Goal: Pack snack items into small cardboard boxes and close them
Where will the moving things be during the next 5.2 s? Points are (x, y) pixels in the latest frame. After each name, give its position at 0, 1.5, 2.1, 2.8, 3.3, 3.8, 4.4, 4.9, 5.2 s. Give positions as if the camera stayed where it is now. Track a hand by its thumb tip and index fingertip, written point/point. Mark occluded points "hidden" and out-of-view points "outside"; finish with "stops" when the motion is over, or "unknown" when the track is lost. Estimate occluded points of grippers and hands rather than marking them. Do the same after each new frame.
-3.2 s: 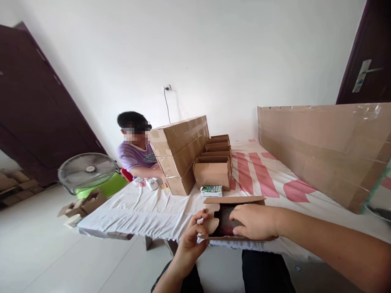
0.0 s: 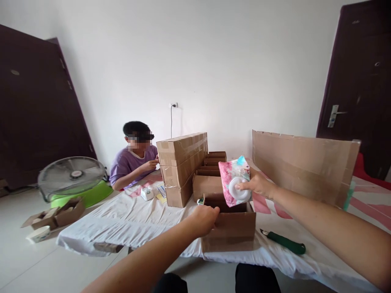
small brown cardboard box: (229, 225) (206, 208) (206, 208) (207, 203) (208, 197) (209, 191) (210, 186) stops
pink wet wipes pack: (235, 181) (207, 173) (218, 233) (219, 234) (220, 232) (219, 233) (229, 230) (215, 208) (209, 207)
left hand: (212, 227)/(214, 217) (203, 186)/(203, 166) (210, 255)/(215, 218) (208, 213)/(209, 224) (209, 203)/(210, 212) (212, 199)/(214, 205) (222, 263)/(229, 222) (206, 217)/(213, 201) (201, 209)/(209, 198)
right hand: (235, 188)/(235, 175) (207, 185)/(211, 157) (219, 251)/(224, 215) (229, 244)/(226, 226) (228, 244)/(226, 228) (228, 245)/(226, 227) (229, 243)/(228, 225) (231, 232)/(232, 224) (230, 233)/(230, 227)

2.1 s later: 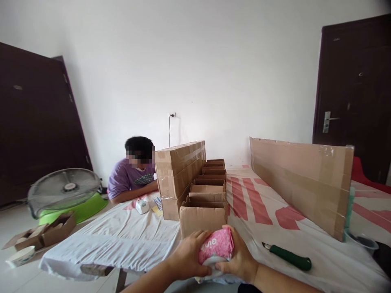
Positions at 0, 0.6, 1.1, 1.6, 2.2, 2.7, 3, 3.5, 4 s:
small brown cardboard box: (203, 218) (204, 215) (206, 208) (207, 202) (208, 196) stops
pink wet wipes pack: (216, 249) (218, 249) (219, 247) (218, 248) (229, 245) (213, 220) (207, 219) stops
scrap of clear tape: hidden hidden hidden hidden hidden (237, 249) (231, 250) (228, 247) (225, 251)
left hand: (209, 276)/(214, 231) (206, 226)/(208, 238) (207, 215)/(209, 224) (210, 210)/(213, 217) (221, 284)/(228, 236) (204, 230)/(212, 212) (199, 222)/(207, 209) (220, 244)/(224, 238) (225, 252)/(225, 257)
right hand: (217, 270)/(223, 227) (229, 262)/(226, 240) (228, 262)/(225, 242) (228, 262)/(225, 242) (229, 260)/(227, 239) (231, 247)/(232, 237) (230, 248)/(230, 241) (231, 243)/(232, 254) (227, 249)/(228, 258)

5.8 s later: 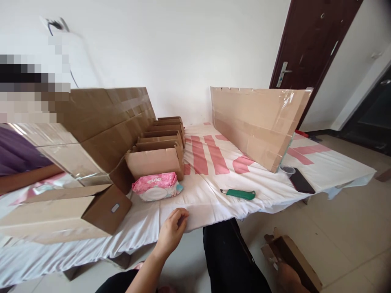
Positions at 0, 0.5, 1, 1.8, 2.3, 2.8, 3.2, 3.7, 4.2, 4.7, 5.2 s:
small cardboard box with white label: (70, 212) (70, 212) (70, 212) (70, 212) (88, 215) (88, 215) (111, 217) (167, 207) (169, 210) (169, 214) (170, 213)
green utility knife: (239, 194) (239, 194) (239, 194) (239, 194) (239, 194) (239, 194) (239, 194) (239, 194) (239, 194) (236, 194) (190, 183)
left hand: (186, 217)/(187, 218) (185, 218)/(188, 218) (187, 220)/(190, 220) outside (31, 227)/(26, 219) (32, 219)/(33, 217) (57, 217)/(63, 208) (136, 212)/(133, 204) (132, 214)/(140, 196) (131, 220)/(140, 199) (133, 219)/(140, 198)

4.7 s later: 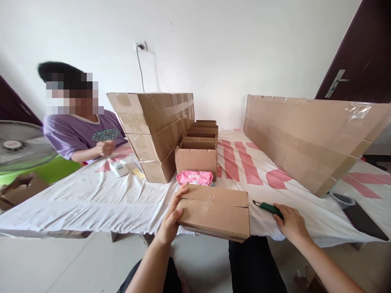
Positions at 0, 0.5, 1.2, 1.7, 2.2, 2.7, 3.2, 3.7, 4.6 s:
small cardboard box with white label: (214, 212) (214, 210) (213, 213) (215, 214) (215, 213) (216, 211) (217, 212) (213, 211) (226, 204)
green utility knife: (271, 209) (241, 187) (206, 194) (224, 197) (251, 196) (281, 200) (272, 205) (277, 217) (277, 217)
left hand: (181, 207)/(187, 190) (181, 206)/(186, 189) (182, 205)/(187, 188) (184, 206)/(189, 190) (184, 203)/(189, 189) (185, 200)/(188, 185) (184, 199)/(187, 185) (184, 200)/(187, 185) (202, 235)/(193, 189)
right hand: (277, 212)/(274, 205) (246, 188)/(239, 181) (211, 196)/(204, 190) (226, 198)/(220, 194) (261, 196)/(250, 193) (287, 204)/(282, 198) (266, 196)/(263, 194) (221, 205)/(212, 211) (235, 201)/(227, 189)

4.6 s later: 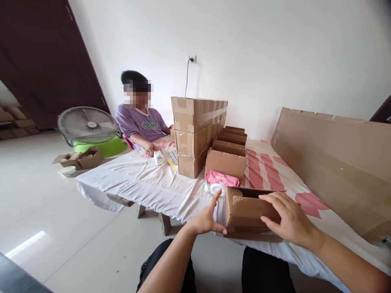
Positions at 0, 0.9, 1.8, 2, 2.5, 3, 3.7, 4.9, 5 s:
small cardboard box with white label: (254, 213) (265, 223) (272, 224) (275, 235) (283, 250) (279, 241) (230, 198) (219, 183) (220, 183)
purple tissue pack: hidden (266, 226) (266, 226) (266, 226) (271, 235) (277, 245) (346, 207) (248, 209) (248, 207)
left hand: (226, 235)/(220, 189) (226, 241)/(227, 195) (230, 239)/(231, 197) (233, 244)/(237, 203) (248, 265)/(247, 216) (247, 252)/(235, 204) (207, 212)/(201, 180) (207, 193)/(197, 188) (208, 192)/(198, 188)
right hand: (265, 212)/(259, 198) (270, 255)/(272, 248) (301, 227)/(300, 218) (293, 233)/(293, 222) unknown

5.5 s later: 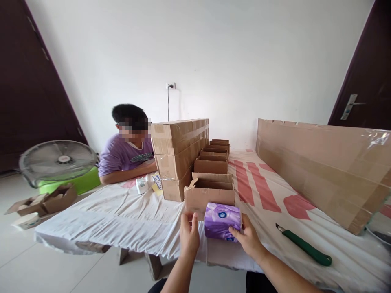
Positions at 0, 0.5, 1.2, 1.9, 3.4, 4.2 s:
small cardboard box with white label: (210, 198) (212, 186) stops
purple tissue pack: (222, 221) (211, 208) (206, 208) (205, 209) (205, 208) (210, 203)
left hand: (196, 213)/(195, 213) (205, 214)/(199, 204) (202, 213)/(193, 210) (205, 215)/(193, 211) (210, 221)/(207, 213) (211, 230)/(215, 215)
right hand: (229, 225)/(231, 215) (220, 212)/(226, 204) (220, 224)/(222, 211) (219, 227)/(220, 214) (218, 230)/(216, 220) (219, 233)/(214, 225)

